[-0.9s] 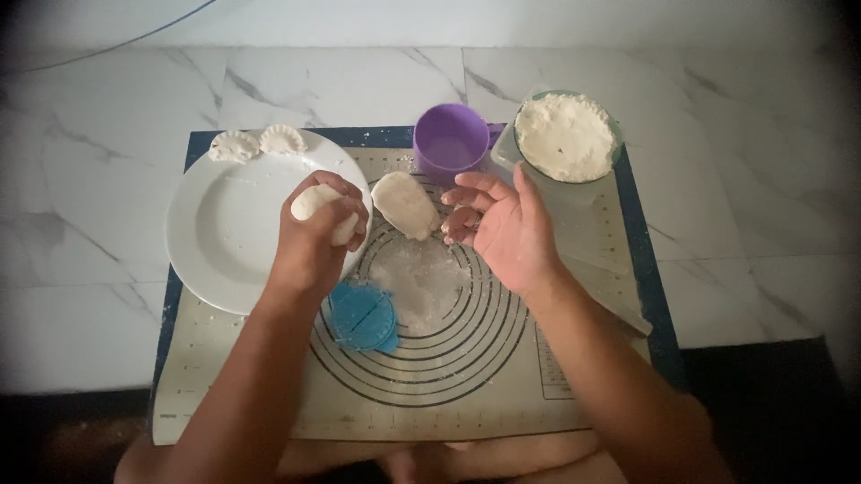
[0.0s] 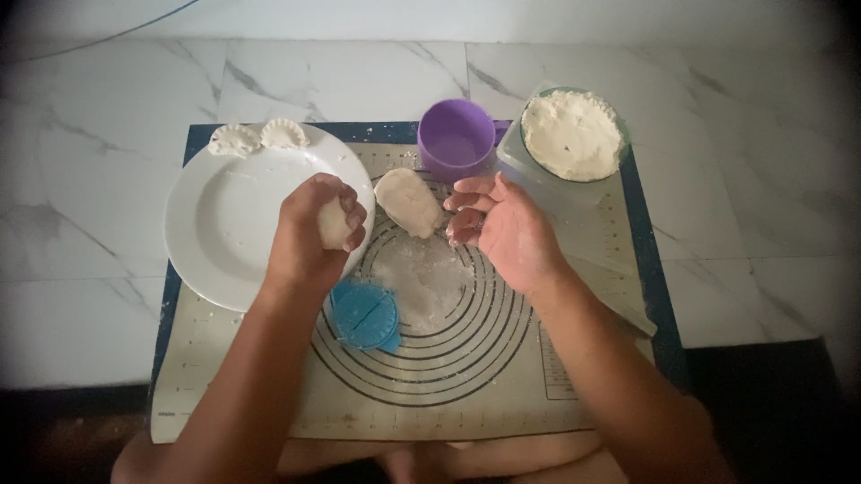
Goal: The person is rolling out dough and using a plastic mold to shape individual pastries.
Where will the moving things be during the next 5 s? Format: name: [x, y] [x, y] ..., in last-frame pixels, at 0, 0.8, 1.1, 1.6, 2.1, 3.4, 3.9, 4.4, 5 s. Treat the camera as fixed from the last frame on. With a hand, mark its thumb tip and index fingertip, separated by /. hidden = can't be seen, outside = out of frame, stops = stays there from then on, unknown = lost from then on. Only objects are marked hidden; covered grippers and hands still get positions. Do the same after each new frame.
small white dough ball: [331, 221] [333, 222] [330, 194] [327, 209] [330, 221] [342, 219] [334, 219] [335, 201] [340, 222]
left hand: [330, 178]/[342, 186] [341, 196]/[347, 185] [310, 172]/[330, 147] [309, 169]/[331, 159] [343, 191]/[338, 190] [333, 169]/[340, 189] [332, 178]/[334, 189] [313, 164]/[336, 149] [344, 175]/[337, 197]

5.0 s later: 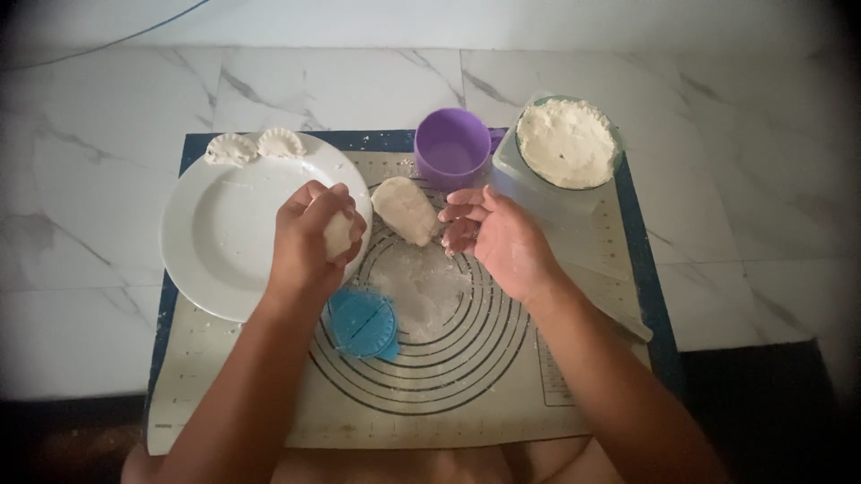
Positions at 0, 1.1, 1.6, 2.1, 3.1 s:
small white dough ball: [338, 233] [449, 223] [482, 247] [474, 225] [486, 245]
left hand: [342, 186]/[335, 207] [419, 251]/[374, 167] [384, 215]/[381, 187] [384, 210]/[386, 192] [383, 216]/[380, 203]
right hand: [491, 187]/[452, 196] [475, 200]/[433, 196] [470, 214]/[475, 225] [489, 189]/[464, 189] [482, 216]/[485, 220]

